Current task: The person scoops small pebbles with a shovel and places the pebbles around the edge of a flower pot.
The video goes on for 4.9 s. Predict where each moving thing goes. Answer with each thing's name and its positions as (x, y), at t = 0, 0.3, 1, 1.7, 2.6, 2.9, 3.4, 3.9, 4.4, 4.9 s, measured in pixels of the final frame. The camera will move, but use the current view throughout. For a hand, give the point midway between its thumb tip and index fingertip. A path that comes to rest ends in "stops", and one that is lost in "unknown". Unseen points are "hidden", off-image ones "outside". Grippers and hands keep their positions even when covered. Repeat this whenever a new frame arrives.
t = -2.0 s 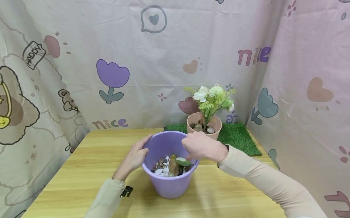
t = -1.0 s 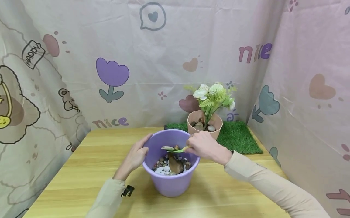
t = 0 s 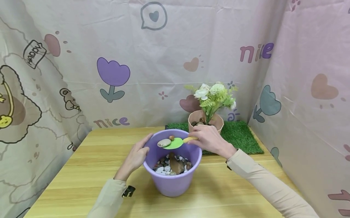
green shovel with wooden handle: (178, 143) (177, 141) (177, 141) (184, 139) (207, 122) (213, 120) (215, 123) (210, 125) stops
pale oval pebble: (164, 143) (162, 141) (162, 140) (168, 137) (192, 118) (199, 116) (201, 121) (196, 125) (197, 127) hidden
small reddish-brown pebble: (172, 138) (170, 136) (171, 141) (177, 138) (200, 121) (207, 119) (209, 122) (203, 125) hidden hidden
right hand: (185, 143) (185, 140) (185, 140) (193, 138) (216, 123) (222, 121) (223, 125) (217, 126) (219, 123) (220, 122)

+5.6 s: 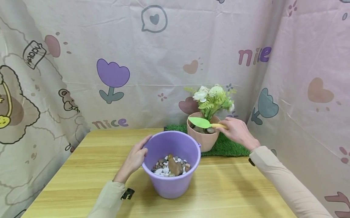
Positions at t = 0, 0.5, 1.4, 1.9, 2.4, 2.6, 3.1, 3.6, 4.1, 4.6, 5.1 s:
green shovel with wooden handle: (205, 124) (195, 129) (176, 153) (181, 165) (182, 165) (180, 161) (176, 159) (173, 156) (172, 149) (175, 145) (175, 145)
large flat brown stone: (174, 167) (174, 167) (174, 167) (174, 167) (169, 162) (164, 159) (163, 159) (162, 158) (160, 147) (163, 143) (162, 143)
right hand: (215, 129) (203, 134) (186, 154) (191, 161) (189, 161) (187, 159) (182, 157) (178, 154) (180, 149) (183, 146) (183, 146)

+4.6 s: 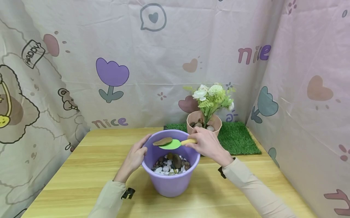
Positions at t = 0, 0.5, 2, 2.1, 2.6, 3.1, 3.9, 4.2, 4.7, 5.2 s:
green shovel with wooden handle: (174, 144) (174, 144) (175, 141) (175, 142) (186, 140) (203, 128) (208, 123) stops
large flat brown stone: (162, 142) (162, 142) (162, 138) (163, 138) (172, 136) (190, 124) (198, 119) (197, 121) stops
right hand: (182, 145) (183, 144) (184, 144) (185, 144) (197, 141) (215, 131) (217, 123) (213, 123) (211, 123) (215, 123)

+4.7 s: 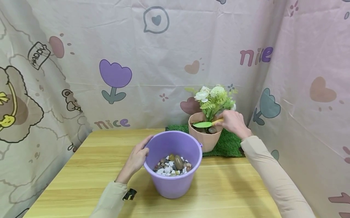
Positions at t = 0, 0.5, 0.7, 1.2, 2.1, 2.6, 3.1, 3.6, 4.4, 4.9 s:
green shovel with wooden handle: (207, 125) (208, 124) (209, 122) (202, 124) (183, 144) (182, 150) (185, 163) (186, 165) (180, 155) (180, 153)
glossy olive-brown oval stone: (179, 163) (179, 163) (179, 163) (179, 163) (179, 163) (179, 163) (179, 163) (178, 162) (164, 161) (165, 162)
right hand: (213, 124) (216, 124) (217, 124) (213, 127) (194, 148) (192, 151) (192, 158) (190, 159) (185, 153) (186, 153)

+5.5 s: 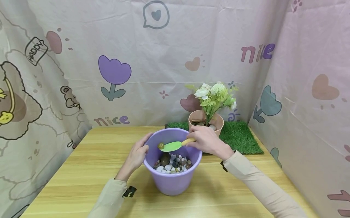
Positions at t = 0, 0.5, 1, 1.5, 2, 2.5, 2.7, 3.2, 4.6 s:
green shovel with wooden handle: (175, 146) (174, 142) (173, 142) (173, 142) (177, 141) (184, 141) (187, 140) (201, 134) (222, 125)
small amber pebble: (161, 146) (158, 141) (157, 140) (158, 139) (164, 138) (174, 138) (177, 138) (192, 131) (214, 122)
right hand: (183, 145) (183, 142) (182, 143) (184, 141) (188, 142) (196, 143) (200, 143) (215, 137) (232, 126)

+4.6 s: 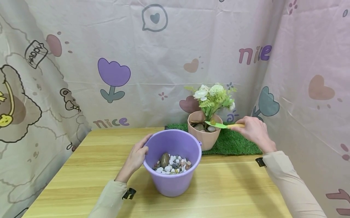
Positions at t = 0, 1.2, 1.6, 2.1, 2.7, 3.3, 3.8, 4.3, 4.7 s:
green shovel with wooden handle: (221, 126) (214, 128) (200, 131) (186, 141) (177, 154) (180, 157) (176, 154) (170, 157) (169, 153)
glossy olive-brown oval stone: (165, 160) (165, 160) (165, 160) (165, 160) (165, 160) (165, 160) (160, 160) (156, 162) (155, 156)
right hand: (231, 127) (224, 130) (213, 133) (197, 141) (186, 152) (185, 154) (180, 150) (174, 151) (175, 148)

